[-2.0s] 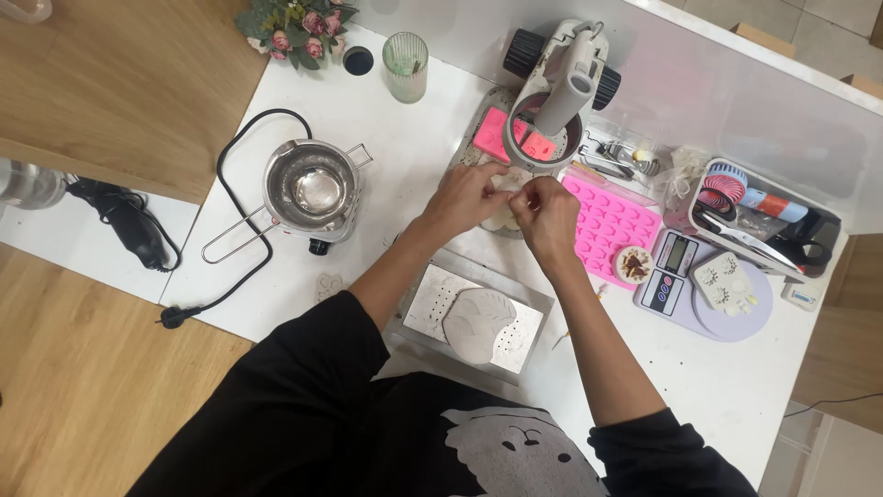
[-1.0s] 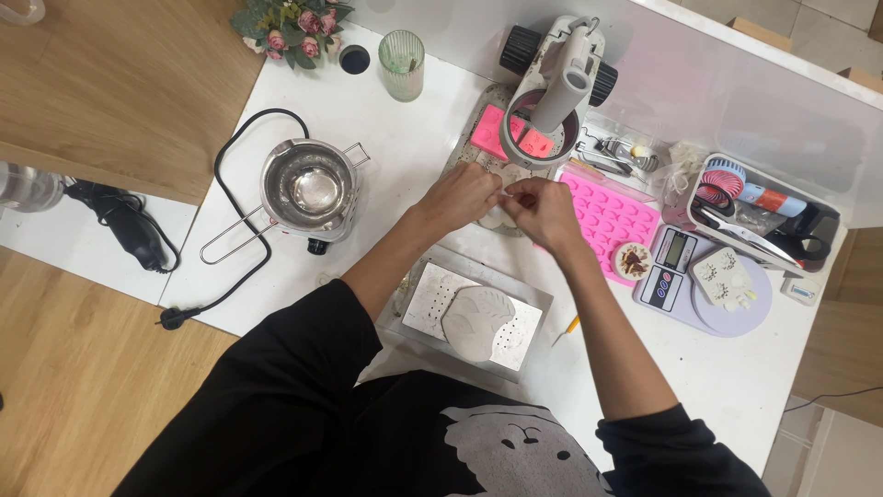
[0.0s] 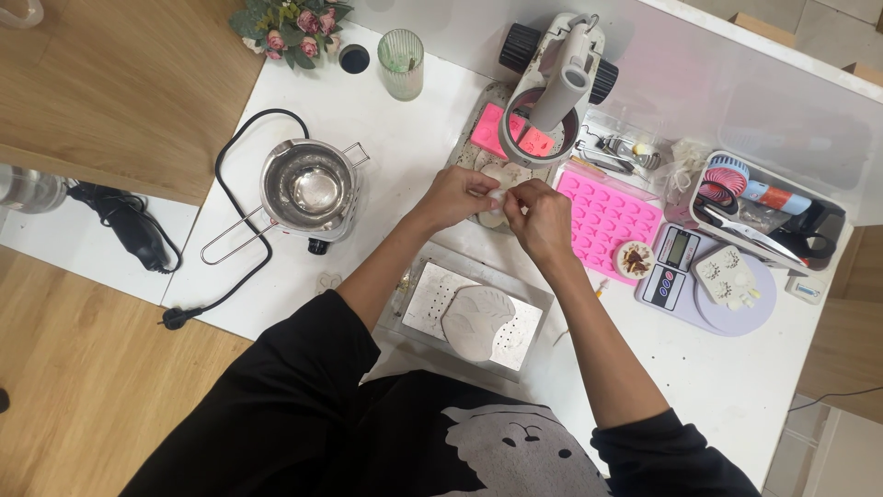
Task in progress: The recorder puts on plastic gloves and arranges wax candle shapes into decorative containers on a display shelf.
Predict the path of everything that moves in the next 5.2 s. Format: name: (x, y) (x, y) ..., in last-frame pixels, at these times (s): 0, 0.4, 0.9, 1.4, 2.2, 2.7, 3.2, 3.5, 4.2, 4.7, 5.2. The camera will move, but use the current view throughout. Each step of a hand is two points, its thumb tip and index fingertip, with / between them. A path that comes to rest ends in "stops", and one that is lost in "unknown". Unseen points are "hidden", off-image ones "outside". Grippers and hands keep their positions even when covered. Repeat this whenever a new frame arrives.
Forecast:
small translucent white mold: (498, 199) (499, 198) (502, 177) (504, 179) (501, 181) (502, 181) (500, 187) (501, 189) (498, 190) (503, 192) (505, 192)
left hand: (493, 206)/(497, 187) (487, 203)/(496, 190) (491, 176)/(501, 170) (496, 169)/(494, 175) (497, 181)/(485, 185) (493, 180)/(489, 183) (494, 185)/(486, 190) (503, 192)/(488, 186) (507, 202)/(490, 189) (501, 198)/(493, 187) (495, 192)/(498, 185)
right hand: (509, 196)/(507, 200) (509, 198)/(509, 200) (514, 185)/(515, 189) (508, 175)/(515, 182) (511, 178)/(517, 190) (520, 179)/(524, 191) (510, 189)/(511, 188) (507, 194)/(513, 186) (513, 199)/(512, 194) (513, 200)/(515, 198) (519, 198)/(520, 199)

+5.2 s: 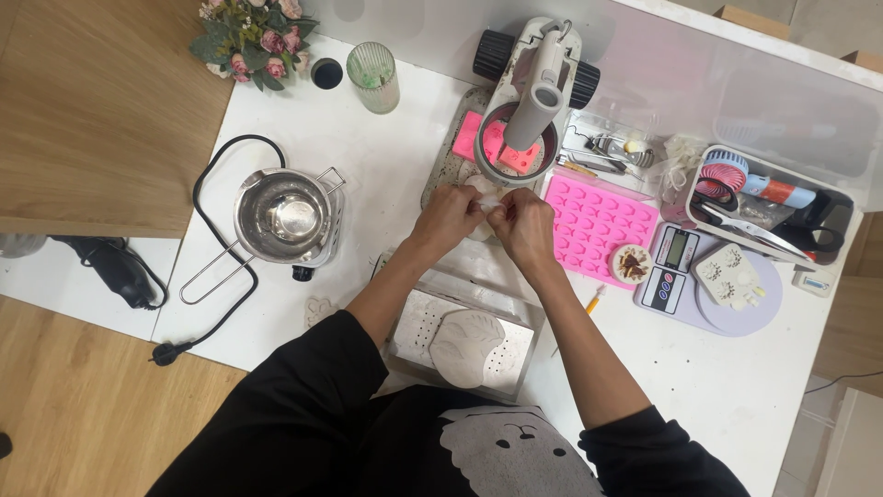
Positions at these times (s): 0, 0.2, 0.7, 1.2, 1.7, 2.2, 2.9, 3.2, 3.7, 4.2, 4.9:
left hand: (475, 209)/(478, 200) (472, 204)/(473, 197) (473, 207)/(473, 204) (471, 205)/(479, 208) (490, 242)/(489, 245) outside outside (340, 478)/(349, 448) outside outside outside
right hand: (501, 212)/(503, 213) (500, 211)/(503, 212) (498, 212)/(499, 215) (509, 205)/(508, 202) (528, 248)/(522, 254) (664, 432)/(640, 400) outside outside/(505, 489) outside outside outside

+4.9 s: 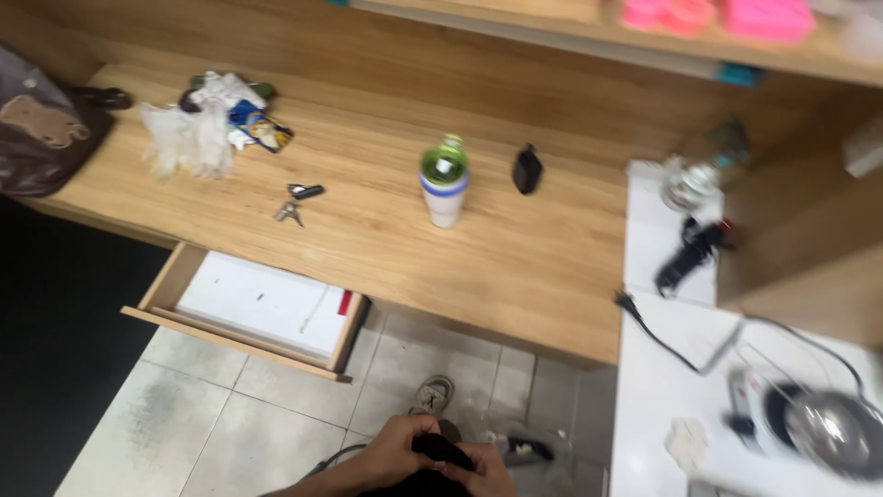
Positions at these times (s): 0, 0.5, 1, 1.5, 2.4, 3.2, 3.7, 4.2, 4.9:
wooden desk drawer: (251, 312) (251, 312) (251, 312) (263, 301) (145, 226) stops
left hand: (436, 466)/(433, 453) (338, 406)/(353, 398) (311, 420)/(328, 394) (305, 331)/(314, 337) (66, 88)/(63, 66) outside outside outside outside
right hand: (446, 471)/(441, 468) (392, 405)/(384, 405) (387, 425)/(372, 419) (413, 434)/(399, 418) (122, 108)/(118, 118) outside outside outside outside

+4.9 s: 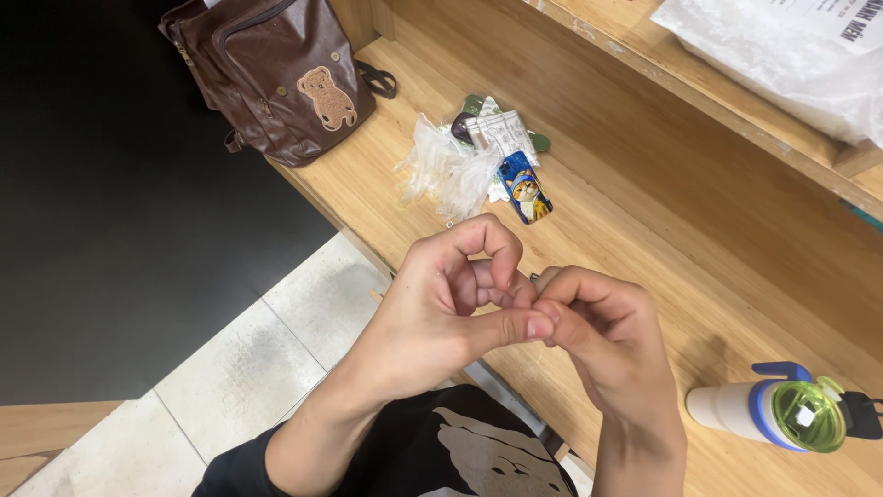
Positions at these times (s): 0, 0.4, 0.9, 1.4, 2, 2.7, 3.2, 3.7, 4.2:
clear plastic glove: (433, 166) (433, 166) (433, 166) (433, 166) (428, 163) (481, 120) (476, 145) (477, 165) (472, 156)
left hand: (543, 326)/(502, 293) (522, 319)/(484, 290) (499, 285)/(555, 260) (457, 235)/(465, 205) (426, 139)/(422, 140) (483, 90)/(478, 91) (480, 128)/(466, 129) (485, 164)/(488, 172) (475, 126)/(485, 160)
right hand: (540, 314)/(538, 325) (552, 305)/(552, 320) (502, 335)/(474, 296) (515, 314)/(505, 320) (461, 268)/(459, 268) (498, 100)/(494, 114) (522, 107)/(518, 121) (444, 148)/(446, 159) (437, 189)/(436, 172)

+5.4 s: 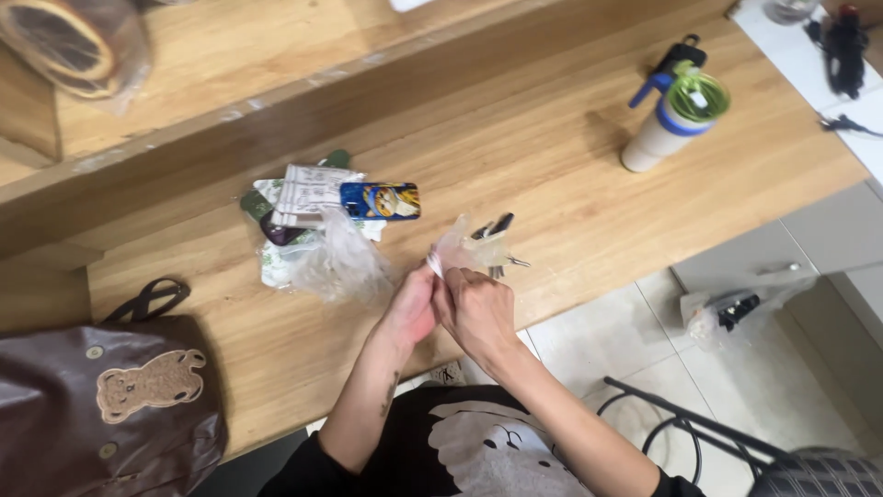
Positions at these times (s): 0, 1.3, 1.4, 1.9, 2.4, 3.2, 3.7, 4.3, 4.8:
clear plastic glove: (462, 248) (713, 481) (738, 494) (723, 456) (686, 436) (714, 444) (695, 461) (663, 451) (633, 423)
left hand: (445, 256)/(454, 254) (660, 460)/(650, 452) (677, 460)/(669, 453) (659, 409)/(676, 416) (638, 392)/(679, 398) (625, 344)/(694, 357) (598, 371)/(672, 370) (631, 385)/(667, 374) (594, 385)/(633, 394)
right hand: (441, 283)/(453, 295) (696, 460)/(685, 461) (710, 468)/(705, 472) (649, 456)/(657, 459) (603, 439)/(610, 449) (658, 451)/(642, 448) (680, 417)/(686, 419) (616, 427)/(612, 420) (597, 413)/(589, 397)

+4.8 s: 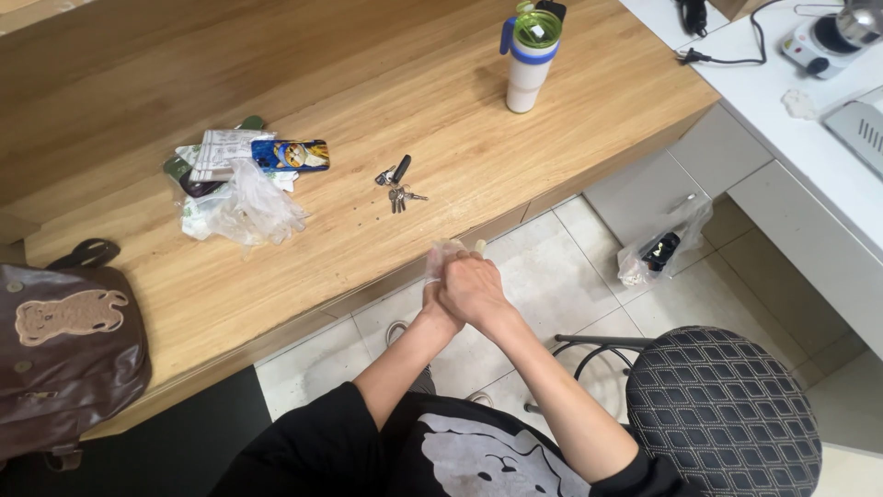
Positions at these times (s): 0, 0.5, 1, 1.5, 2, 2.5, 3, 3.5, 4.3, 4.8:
clear plastic glove: (444, 257) (480, 228) (438, 252) (421, 255) (434, 223) (355, 187) (407, 180) (421, 229) (402, 240) (183, 212)
left hand: (435, 250)/(464, 251) (486, 221)/(494, 213) (442, 237)/(450, 228) (441, 231)/(451, 240) (388, 189)/(443, 171) (270, 155)/(319, 80) (456, 152)/(430, 107) (454, 226)/(457, 193) (401, 236)/(423, 243) (203, 208)/(200, 183)
right hand: (450, 282)/(450, 276) (438, 260)/(443, 246) (451, 281)/(460, 278) (430, 291)/(441, 308) (435, 270)/(450, 288) (400, 247)/(400, 252) (397, 260)/(402, 246) (431, 243)/(440, 239) (384, 272)/(382, 270) (375, 268)/(375, 263)

